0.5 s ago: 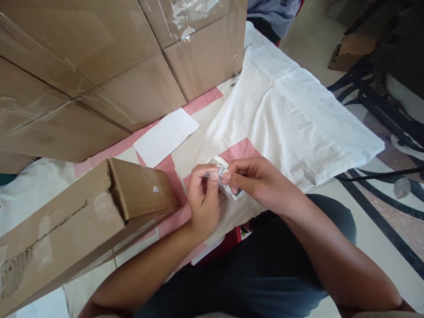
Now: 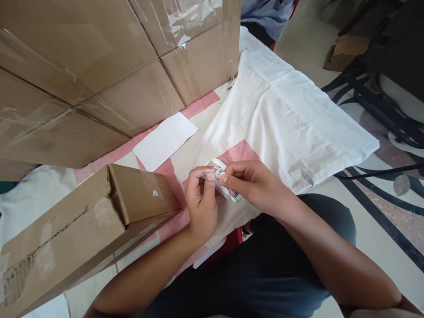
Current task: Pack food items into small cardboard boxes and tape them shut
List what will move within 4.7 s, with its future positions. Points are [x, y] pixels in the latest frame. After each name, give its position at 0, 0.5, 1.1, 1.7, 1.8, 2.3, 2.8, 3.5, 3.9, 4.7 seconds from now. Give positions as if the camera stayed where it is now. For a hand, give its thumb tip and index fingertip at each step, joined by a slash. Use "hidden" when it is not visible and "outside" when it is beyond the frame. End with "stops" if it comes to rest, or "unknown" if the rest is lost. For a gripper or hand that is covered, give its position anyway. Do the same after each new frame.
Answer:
crumpled wad of white stickers: [211, 175] [210, 174] [209, 174] [191, 163] [191, 164] [220, 152] [233, 134] [229, 136] [225, 136] [240, 148]
small white sticker: hidden hidden hidden hidden hidden [279, 118] [261, 116] [250, 120] [259, 118] [251, 125]
left hand: [210, 173]/[215, 173] [208, 173]/[214, 173] [207, 172]/[213, 173] [192, 160]/[197, 168] [191, 158]/[196, 166] [227, 147]/[231, 154] [240, 135]/[242, 134] [227, 134]/[237, 129] [232, 134]/[238, 132] [232, 130]/[233, 130]
right hand: [217, 179]/[233, 193] [219, 179]/[233, 194] [218, 181]/[231, 194] [221, 181]/[234, 195] [221, 180]/[235, 195] [275, 122]/[273, 130] [256, 118]/[258, 130] [248, 123]/[244, 125] [256, 120]/[252, 123] [249, 130]/[244, 130]

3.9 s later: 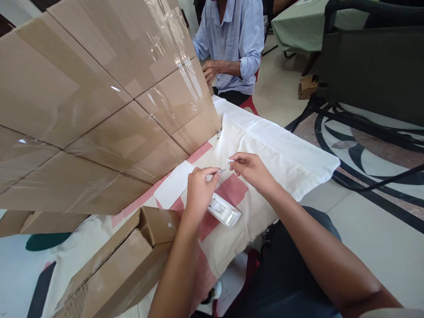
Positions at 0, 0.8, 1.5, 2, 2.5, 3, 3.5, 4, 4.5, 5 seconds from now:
closed brown cardboard box with torn patch: [121, 263] [121, 263] [121, 263] [121, 263] [121, 263] [128, 257] [126, 259] stops
crumpled wad of white stickers: [218, 173] [231, 180] stops
small white sticker: [231, 162] [228, 166] [194, 209] [161, 236] [178, 216] [180, 215] [177, 218] [173, 221] [169, 225] [168, 223]
left hand: [218, 173]/[223, 171] [216, 171]/[218, 170] [190, 208]/[193, 209] [129, 259]/[121, 250] unknown
right hand: [228, 164]/[228, 165] [227, 170]/[224, 170] [191, 215]/[192, 212] [164, 234]/[167, 241] [175, 218]/[171, 220] [175, 217]/[174, 218] [176, 217]/[175, 222] [174, 219]/[170, 221] [173, 228]/[166, 233] [178, 241]/[161, 232]

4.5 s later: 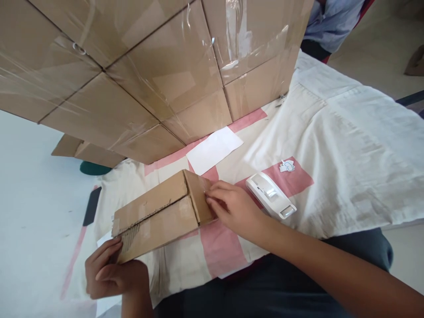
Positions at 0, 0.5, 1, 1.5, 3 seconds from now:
closed brown cardboard box with torn patch: [162, 216] [162, 214] [162, 213] [162, 214] [176, 125]
left hand: [99, 274]/[122, 249] [95, 274]/[122, 250] [95, 269]/[123, 251] [93, 273]/[121, 252] [159, 190]/[159, 182]
right hand: [211, 199]/[203, 202] [216, 215]/[200, 200] [218, 214]/[203, 194] [217, 214]/[203, 192] [251, 209]/[344, 94]

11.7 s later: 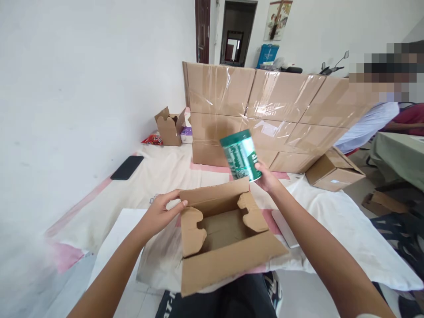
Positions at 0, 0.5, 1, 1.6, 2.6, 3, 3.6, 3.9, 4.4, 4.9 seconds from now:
brown cardboard box with notched flaps: [225, 234] [227, 249] [227, 232] [231, 235] [233, 245] [229, 233] stops
green food canister: [241, 156] [220, 209] [216, 225] [227, 229] [227, 229] hidden hidden hidden hidden hidden
large white paper sheet: [119, 247] [119, 247] [119, 247] [119, 247] [119, 247] [119, 247] [119, 247] [119, 247] [119, 247] [126, 237]
left hand: [187, 200]/[186, 206] [198, 192]/[200, 195] [199, 191]/[198, 194] [207, 220]/[208, 219] [197, 217]/[205, 206] [211, 244]/[217, 219] [222, 253]/[228, 224] [224, 252]/[228, 224] [223, 250]/[228, 229] [143, 240]/[125, 227]
right hand: [252, 163]/[241, 157] [241, 245]/[218, 180] [226, 237]/[208, 207] [242, 220]/[248, 215] [264, 262]/[261, 204] [254, 228]/[259, 200] [302, 232]/[291, 223] [305, 229]/[306, 239] [293, 222]/[297, 235] [294, 223]/[297, 236]

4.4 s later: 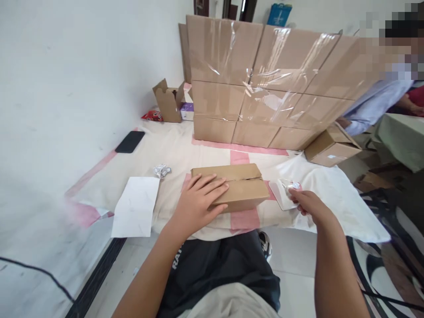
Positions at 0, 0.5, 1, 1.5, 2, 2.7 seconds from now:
white tape dispenser: [284, 193] [283, 194] [284, 194] [293, 190] stops
yellow sticker sheet: hidden [370, 131] [370, 131] [370, 131] [319, 151] [324, 190]
large white paper sheet: [136, 207] [137, 198] [130, 192] stops
left hand: [224, 204]/[229, 188] [152, 201]/[136, 191] [168, 175]/[153, 159] [168, 189]/[161, 177] [168, 190]/[164, 183] [168, 190]/[165, 186]
right hand: [287, 190]/[290, 200] [288, 191]/[289, 202] [288, 193]/[290, 201] [326, 169]/[323, 170] [318, 154]/[317, 157] [340, 201]/[348, 200]

